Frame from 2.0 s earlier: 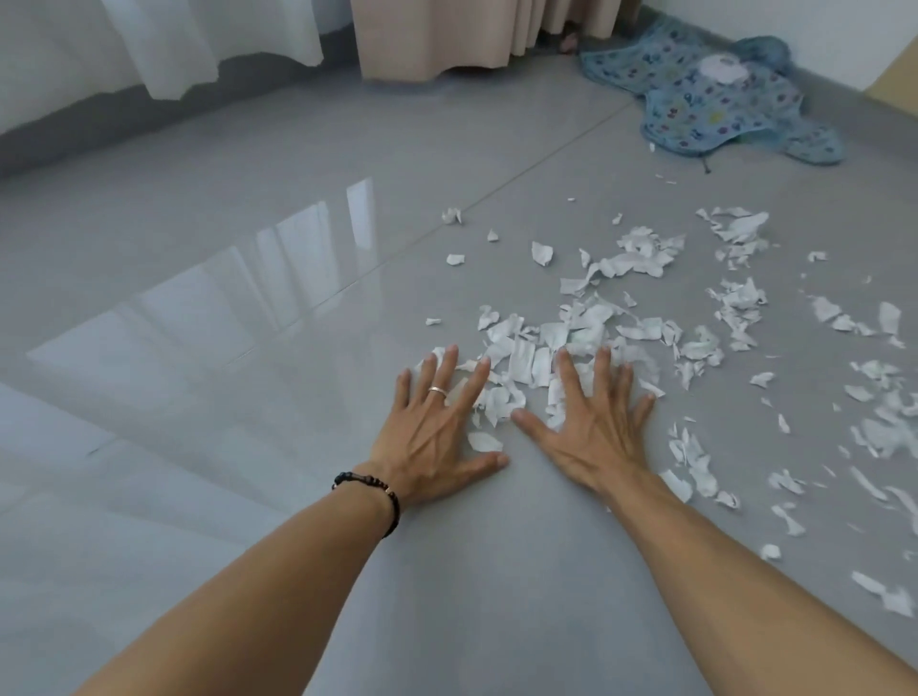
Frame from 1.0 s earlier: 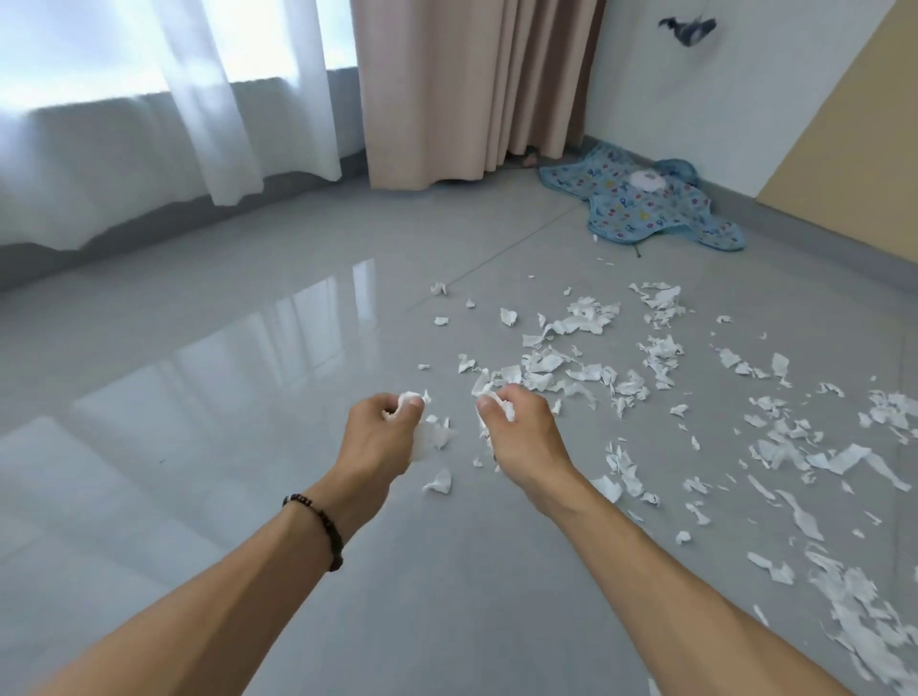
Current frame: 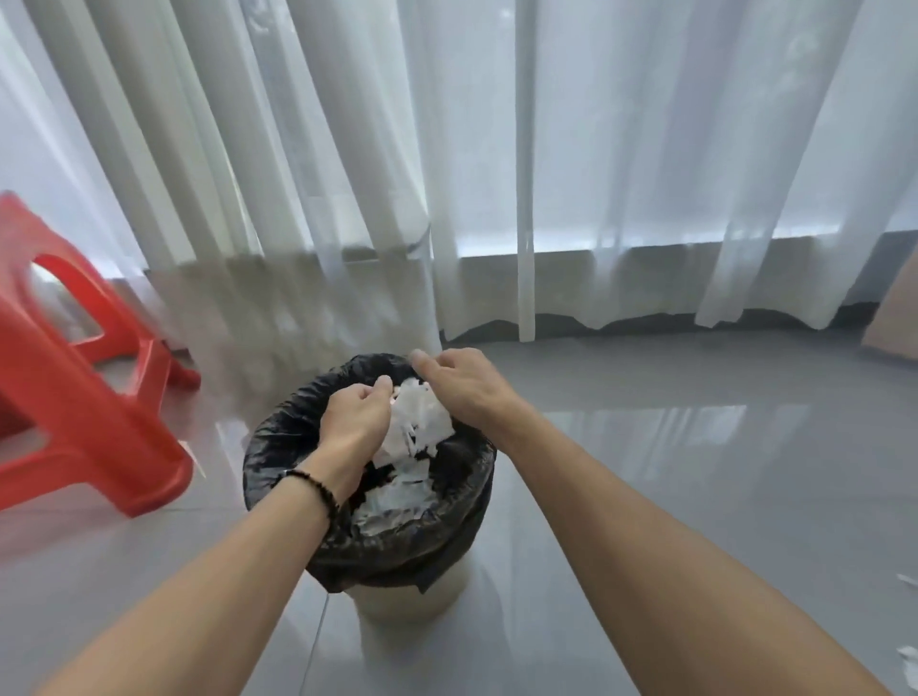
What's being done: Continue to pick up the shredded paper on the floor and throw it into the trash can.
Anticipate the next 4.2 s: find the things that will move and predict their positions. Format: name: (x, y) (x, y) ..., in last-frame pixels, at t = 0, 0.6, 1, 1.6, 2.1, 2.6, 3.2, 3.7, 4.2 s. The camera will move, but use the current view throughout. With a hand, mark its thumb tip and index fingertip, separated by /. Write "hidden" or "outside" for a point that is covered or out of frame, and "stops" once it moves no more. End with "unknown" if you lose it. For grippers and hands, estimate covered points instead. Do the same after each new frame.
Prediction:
left hand: (382, 373)/(387, 409) (681, 501)/(665, 447) outside outside unknown
right hand: (414, 349)/(429, 398) (712, 508)/(727, 465) outside unknown

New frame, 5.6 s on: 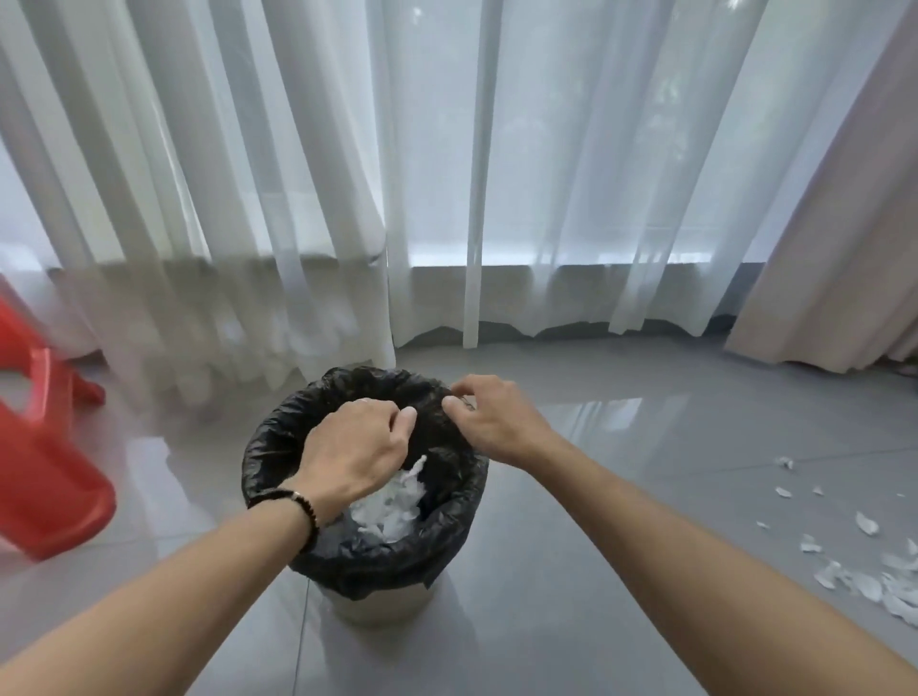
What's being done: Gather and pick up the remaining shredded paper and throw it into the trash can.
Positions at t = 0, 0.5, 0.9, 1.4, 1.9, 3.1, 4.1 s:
handful of shredded paper: hidden hidden outside outside outside outside (413, 436)
left hand: (413, 403)/(396, 443) (747, 590)/(749, 522) outside outside outside outside (372, 401)/(383, 430)
right hand: (449, 395)/(453, 407) (784, 577)/(789, 522) outside outside outside outside (410, 379)/(432, 414)

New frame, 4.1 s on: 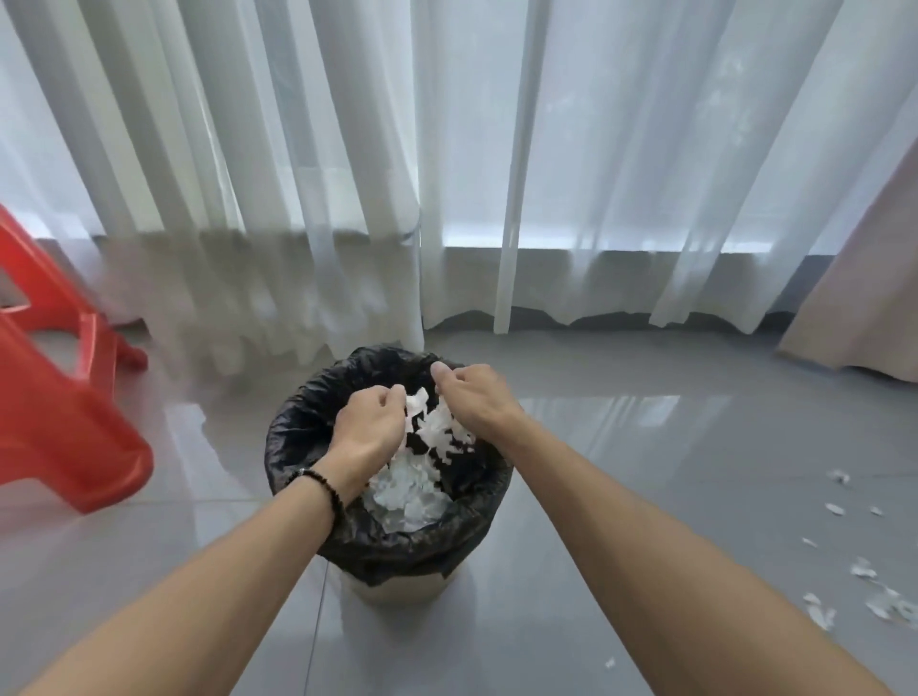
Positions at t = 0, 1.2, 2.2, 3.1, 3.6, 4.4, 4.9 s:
trash can with black liner: (390, 481) (676, 429) (685, 433) stops
handful of shredded paper: hidden hidden outside outside outside (825, 406) hidden
left hand: (397, 384)/(406, 414) (721, 469)/(704, 467) (625, 673)/(605, 652) (850, 632)/(827, 600) (851, 623)/(852, 633) (724, 391)/(710, 389) (761, 690)/(731, 628)
right hand: (437, 363)/(458, 402) (803, 446)/(802, 447) (727, 690)/(720, 666) (906, 623)/outside outside/(906, 642) (782, 378)/(751, 375) (809, 612)/(806, 579)

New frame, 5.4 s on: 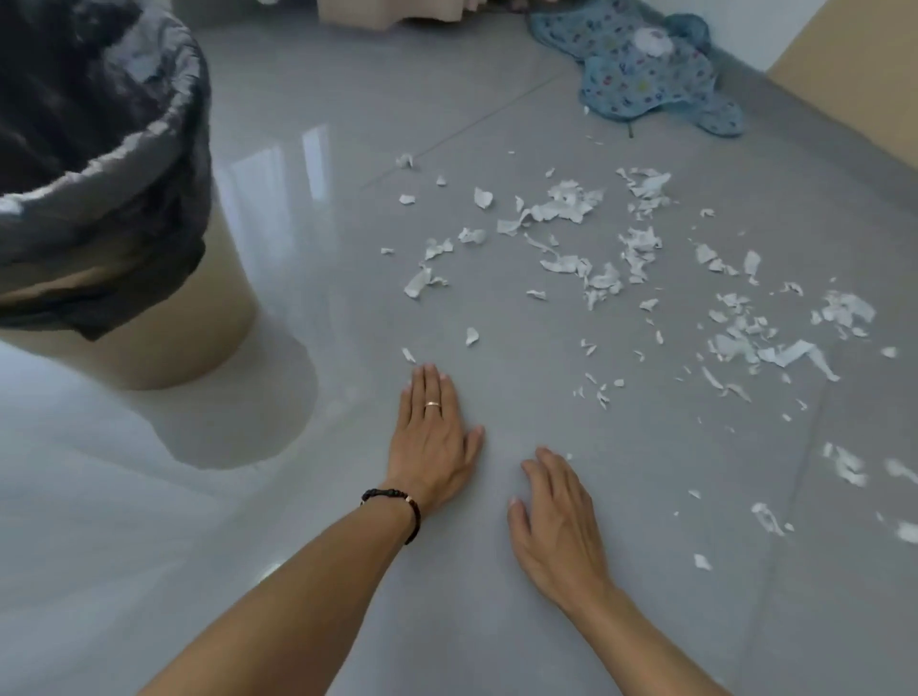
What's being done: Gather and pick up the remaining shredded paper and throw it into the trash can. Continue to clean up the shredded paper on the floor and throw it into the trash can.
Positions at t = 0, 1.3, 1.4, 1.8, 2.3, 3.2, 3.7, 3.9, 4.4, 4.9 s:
handful of shredded paper: (746, 337) (746, 337) (746, 337) (746, 337) (730, 326) (694, 331) (611, 72) outside outside hidden
small bunch of paper scraps: hidden hidden hidden hidden hidden (663, 301) (539, 37) outside outside hidden
left hand: (477, 419)/(439, 368) (750, 442)/(733, 390) (791, 514)/(781, 436) (742, 393)/(723, 348) (689, 294)/(673, 250) (661, 288)/(650, 298) (536, 30)/(538, 51) outside outside outside
right hand: (518, 502)/(526, 473) (791, 468)/(813, 455) (853, 477)/(873, 473) (808, 402)/(827, 388) (727, 318)/(748, 302) (704, 315)/(695, 335) (617, 40)/(624, 58) outside outside outside

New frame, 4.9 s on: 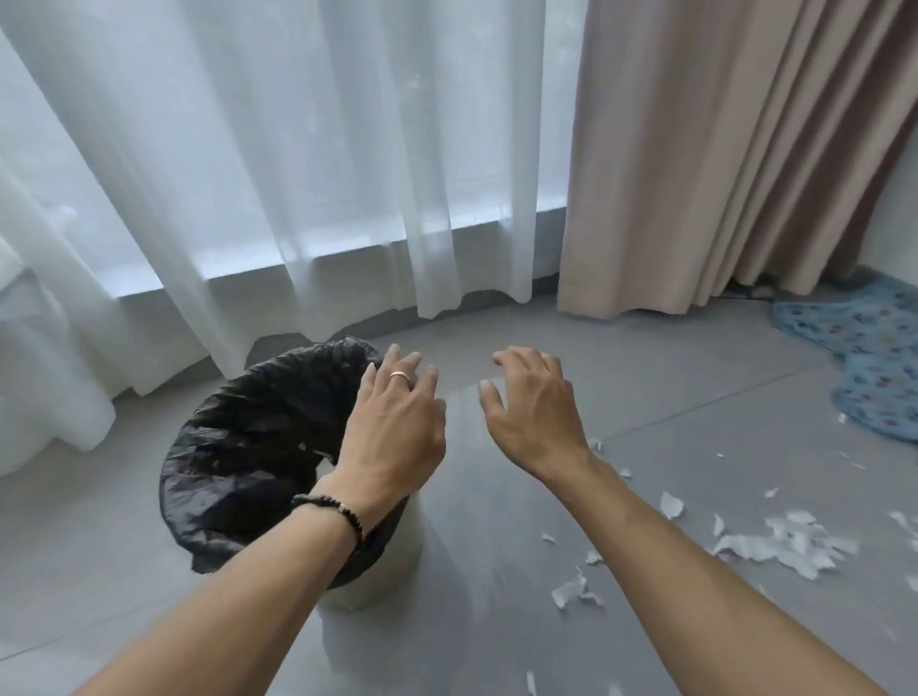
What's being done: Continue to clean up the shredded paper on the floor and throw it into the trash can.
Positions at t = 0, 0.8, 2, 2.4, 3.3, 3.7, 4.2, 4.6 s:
handful of shredded paper: (789, 545) (789, 545) (771, 613) (729, 483) (348, 475) hidden hidden hidden
handful of shredded paper: hidden (676, 503) (726, 593) (654, 442) hidden hidden hidden hidden
left hand: (439, 392)/(434, 364) (674, 503)/(663, 454) (725, 594)/(712, 593) (676, 435)/(674, 454) (308, 409)/(296, 392) (507, 437)/(500, 385) (607, 550)/(597, 496) (624, 553)/(625, 514)
right hand: (487, 377)/(494, 352) (753, 518)/(786, 503) (782, 625)/(788, 639) (728, 473)/(721, 498) (339, 376)/(344, 362) (556, 440)/(559, 423) (696, 616)/(722, 585) (654, 626)/(666, 579)

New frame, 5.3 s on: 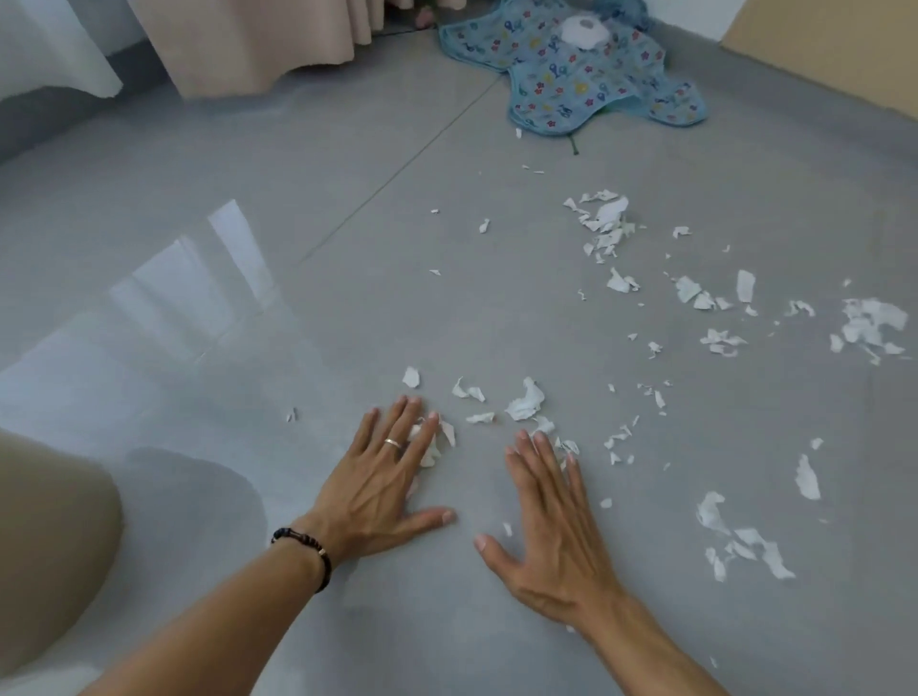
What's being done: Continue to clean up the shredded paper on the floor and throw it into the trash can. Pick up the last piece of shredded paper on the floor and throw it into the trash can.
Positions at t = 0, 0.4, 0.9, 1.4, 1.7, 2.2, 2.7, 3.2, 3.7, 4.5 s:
handful of shredded paper: (430, 438) (504, 437) (474, 420) (561, 428) (526, 412) (434, 369) (228, 271) outside hidden hidden
handful of shredded paper: (739, 538) (739, 538) (739, 538) (696, 488) (626, 418) (555, 369) (342, 221) outside hidden hidden
left hand: (456, 508)/(432, 413) (509, 457)/(498, 393) (471, 470)/(439, 369) (597, 438)/(586, 393) (578, 402)/(559, 408) (571, 352)/(555, 373) (189, 104)/(199, 157) outside outside (559, 531)/(529, 461)
right hand: (477, 534)/(507, 445) (518, 528)/(566, 457) (508, 429)/(541, 386) (647, 468)/(713, 446) (594, 408)/(619, 398) (630, 355)/(634, 381) (331, 107)/(330, 160) outside outside (650, 584)/(686, 542)

